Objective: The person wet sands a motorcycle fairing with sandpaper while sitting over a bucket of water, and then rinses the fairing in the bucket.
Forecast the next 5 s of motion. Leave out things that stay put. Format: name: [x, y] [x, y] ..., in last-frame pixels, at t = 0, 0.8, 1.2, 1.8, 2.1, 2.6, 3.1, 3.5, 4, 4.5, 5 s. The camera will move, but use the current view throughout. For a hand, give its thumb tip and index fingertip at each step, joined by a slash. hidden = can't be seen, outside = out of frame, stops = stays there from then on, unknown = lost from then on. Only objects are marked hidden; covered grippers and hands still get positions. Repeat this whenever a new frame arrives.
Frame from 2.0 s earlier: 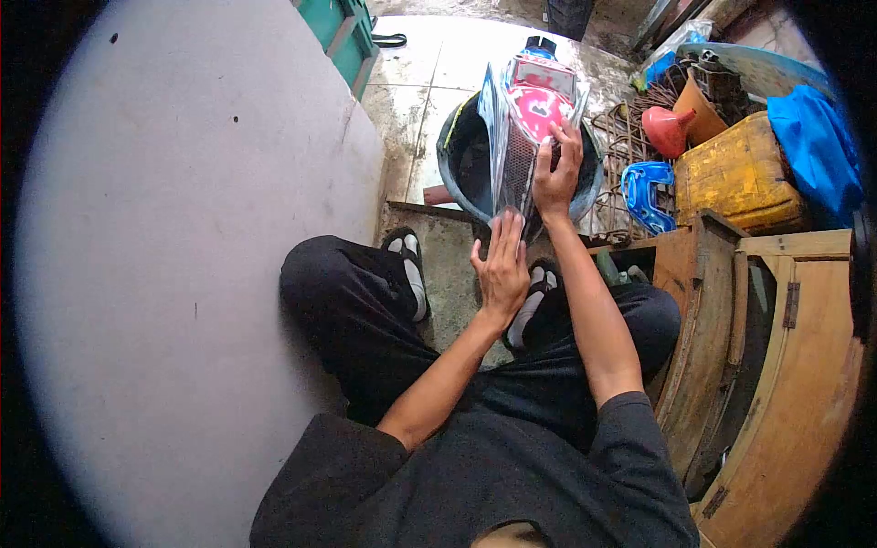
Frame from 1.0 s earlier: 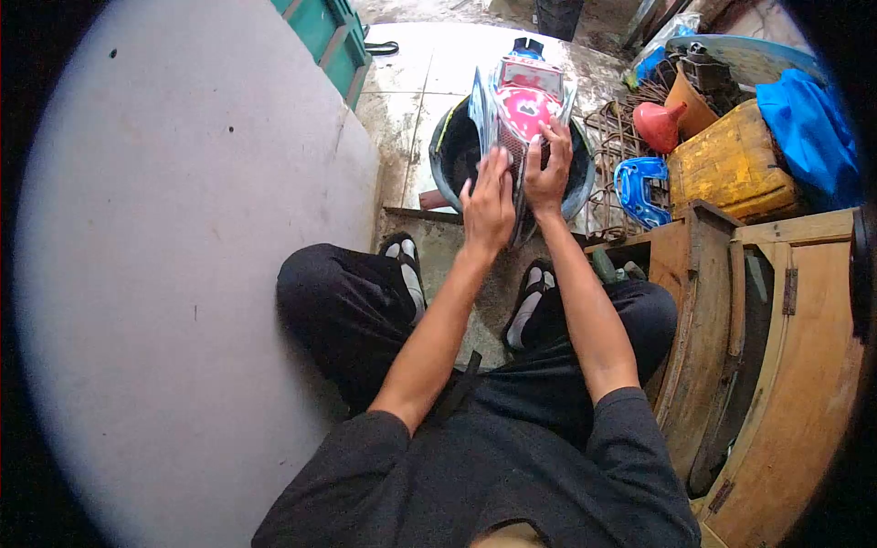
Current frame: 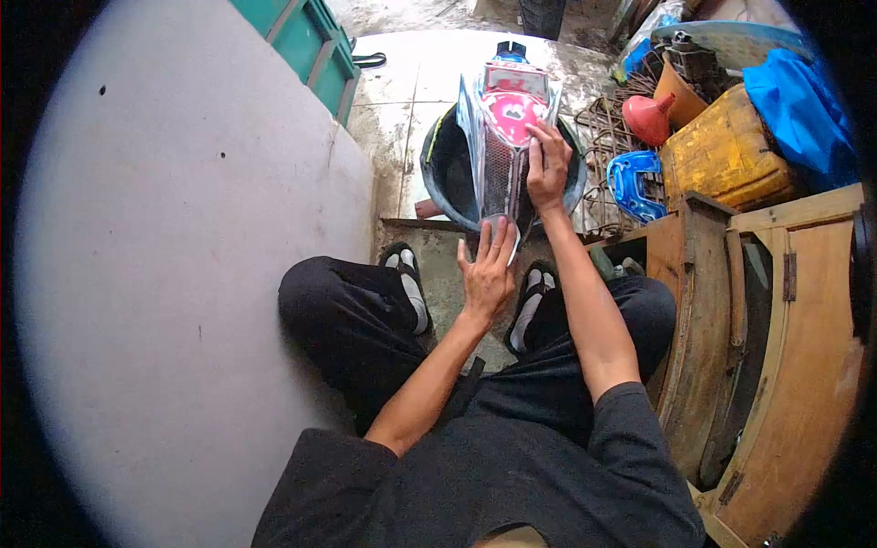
small gray sandpaper piece: [496, 223] [511, 197] [500, 197] [496, 182] [500, 157] [496, 195] [476, 169] [513, 185] [506, 181] [503, 206] [494, 198]
left hand: [513, 251]/[511, 219] [528, 222]/[522, 189] [508, 229]/[510, 196] [486, 216]/[515, 190] [482, 189]/[517, 165] [483, 232]/[513, 203] [495, 211]/[508, 171] [504, 217]/[517, 177] [514, 217]/[520, 184] [517, 236]/[514, 205] [505, 228]/[502, 196]
right hand: [535, 142]/[529, 126] [557, 151]/[531, 163] [558, 152]/[533, 156] [557, 152]/[531, 162] [556, 154]/[529, 162] [559, 152]/[533, 163] [559, 153]/[532, 166] [560, 153]/[533, 159] [558, 151]/[533, 159] [559, 152]/[532, 172] [559, 153]/[533, 162]

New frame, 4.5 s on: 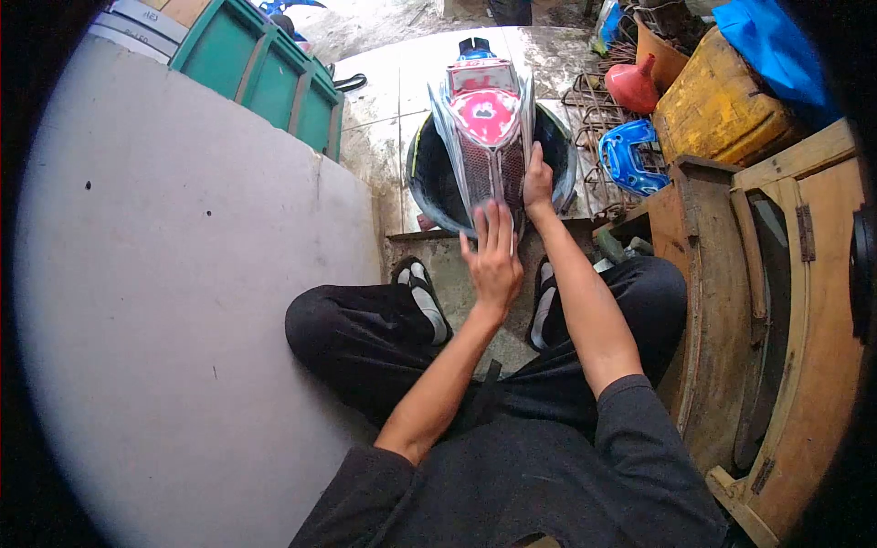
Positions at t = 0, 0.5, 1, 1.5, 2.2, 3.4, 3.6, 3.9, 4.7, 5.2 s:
small gray sandpaper piece: [491, 208] [479, 202] [473, 188] [478, 171] [477, 178] [477, 172] [478, 190] [476, 199] [471, 171] [472, 200]
left hand: [511, 236]/[500, 205] [496, 230]/[487, 198] [468, 225]/[489, 187] [471, 212]/[491, 174] [476, 212]/[488, 179] [481, 216]/[490, 181] [477, 229]/[491, 191] [485, 234]/[494, 201] [480, 208]/[489, 174] [478, 237]/[494, 204]

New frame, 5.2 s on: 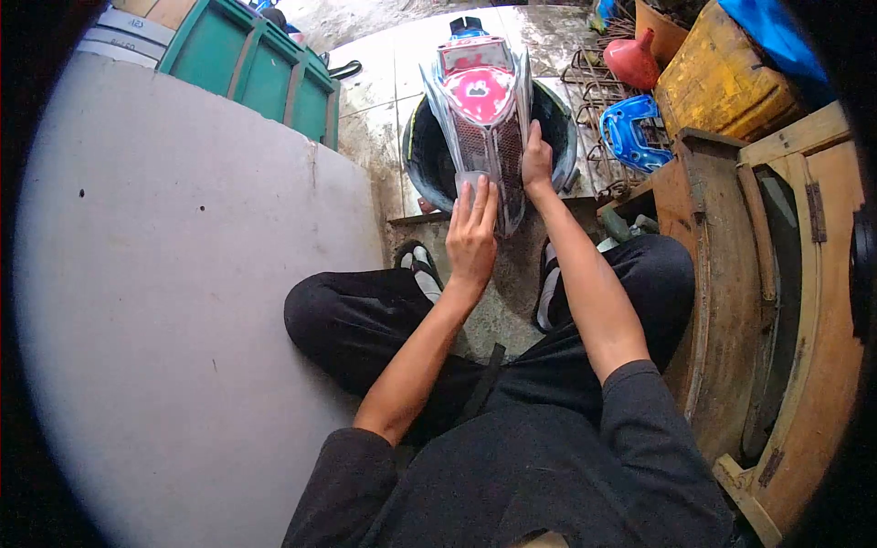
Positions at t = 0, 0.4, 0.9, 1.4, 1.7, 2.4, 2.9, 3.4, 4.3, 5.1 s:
small gray sandpaper piece: [469, 179] [469, 177] [470, 149] [471, 183] [471, 178] [471, 160] [467, 138] [469, 138] [464, 164] [470, 141]
left hand: [477, 218]/[491, 183] [474, 213]/[487, 177] [482, 193]/[490, 157] [485, 214]/[491, 184] [482, 211]/[488, 179] [478, 197]/[488, 163] [471, 176]/[481, 138] [475, 173]/[483, 138] [472, 194]/[484, 156] [473, 181]/[487, 140]

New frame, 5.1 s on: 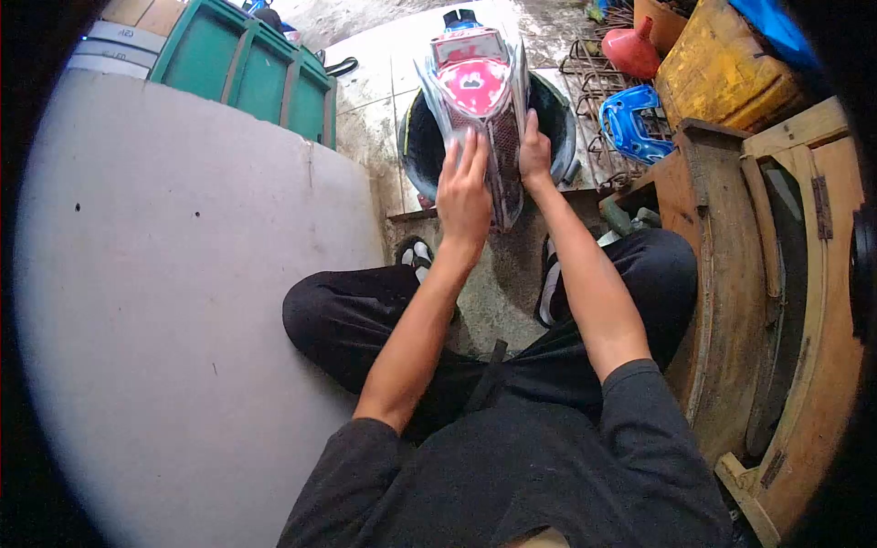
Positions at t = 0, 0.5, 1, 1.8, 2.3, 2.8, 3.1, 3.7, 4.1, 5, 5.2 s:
small gray sandpaper piece: [465, 136] [459, 111] [468, 144] [467, 146] [469, 161] [471, 189] [470, 162] [473, 216] [480, 214] [471, 168] [477, 217]
left hand: [469, 176]/[482, 135] [467, 149]/[475, 106] [477, 182]/[483, 141] [469, 189]/[479, 144] [478, 201]/[486, 159] [481, 229]/[491, 188] [480, 214]/[489, 170] [489, 240]/[491, 207] [494, 245]/[501, 213] [479, 210]/[488, 169] [485, 247]/[496, 213]

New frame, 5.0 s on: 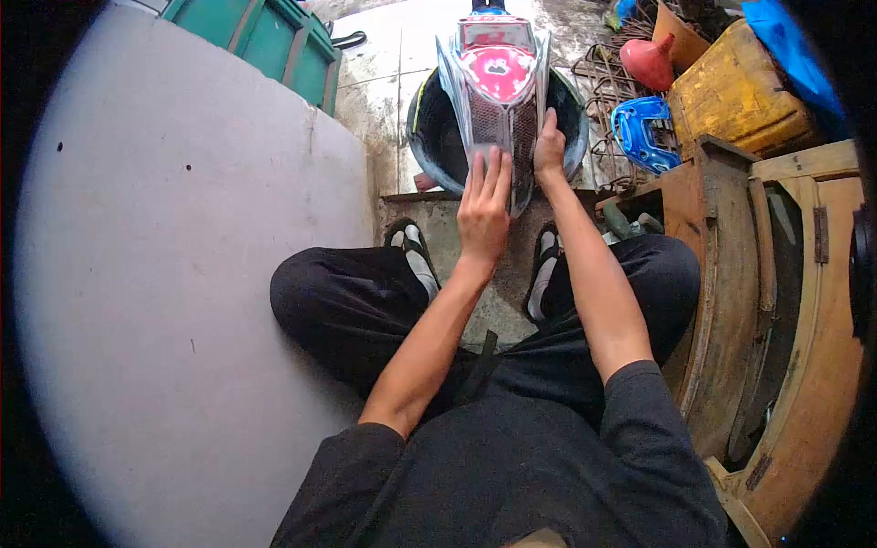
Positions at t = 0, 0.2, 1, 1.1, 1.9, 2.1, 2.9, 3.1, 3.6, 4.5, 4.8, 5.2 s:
small gray sandpaper piece: [486, 152] [485, 203] [484, 191] [484, 156] [483, 156] [483, 179] [486, 157] [484, 205] [484, 157] [483, 207] [489, 164] [486, 179]
left hand: [488, 196]/[505, 156] [489, 235]/[505, 201] [492, 225]/[502, 190] [494, 195]/[503, 156] [493, 203]/[502, 165] [490, 215]/[503, 179] [494, 199]/[507, 158] [495, 237]/[503, 203] [494, 196]/[501, 159] [491, 239]/[502, 203] [492, 216]/[502, 175] [493, 218]/[501, 177]

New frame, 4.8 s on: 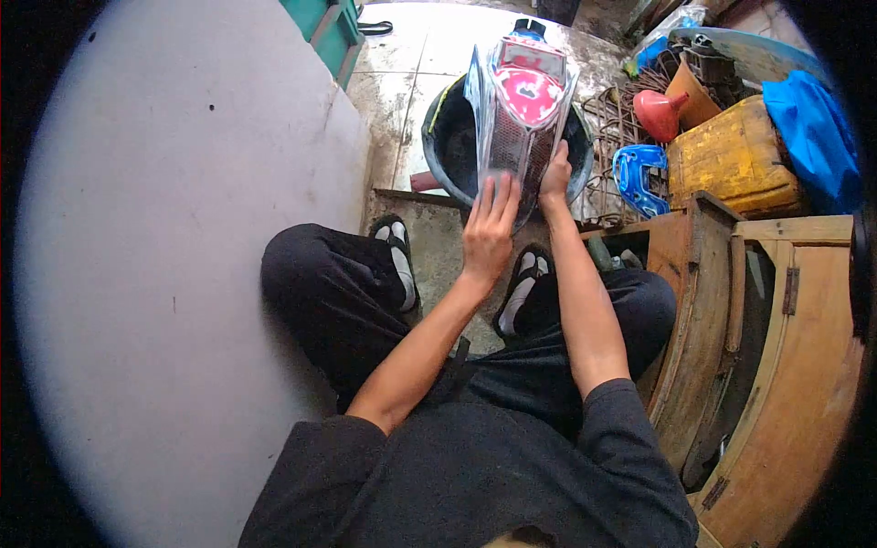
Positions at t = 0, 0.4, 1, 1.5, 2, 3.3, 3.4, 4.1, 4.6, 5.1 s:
pink, silver and blue motorcycle fairing: [523, 114] [523, 113] [516, 112] [581, 126] [577, 131] [580, 109] [578, 106] [573, 103] stops
small gray sandpaper piece: [500, 178] [494, 191] [457, 222] [469, 191] [470, 132] hidden hidden hidden hidden hidden
left hand: [492, 228]/[512, 191] [493, 229]/[511, 192] [471, 250]/[469, 221] [470, 201]/[465, 176] [469, 139]/[466, 129] [489, 134]/[488, 144] [490, 141]/[485, 149] [518, 118]/[523, 124] [504, 148]/[505, 156] [517, 138]/[530, 141]
right hand: [567, 140]/[537, 145] [568, 139]/[539, 142] [563, 135]/[525, 132] [613, 175]/[590, 147] [590, 175]/[571, 168] [637, 71]/[644, 63] [626, 70]/[631, 62] [612, 72]/[617, 66] [604, 72]/[609, 66] [598, 71]/[602, 66]

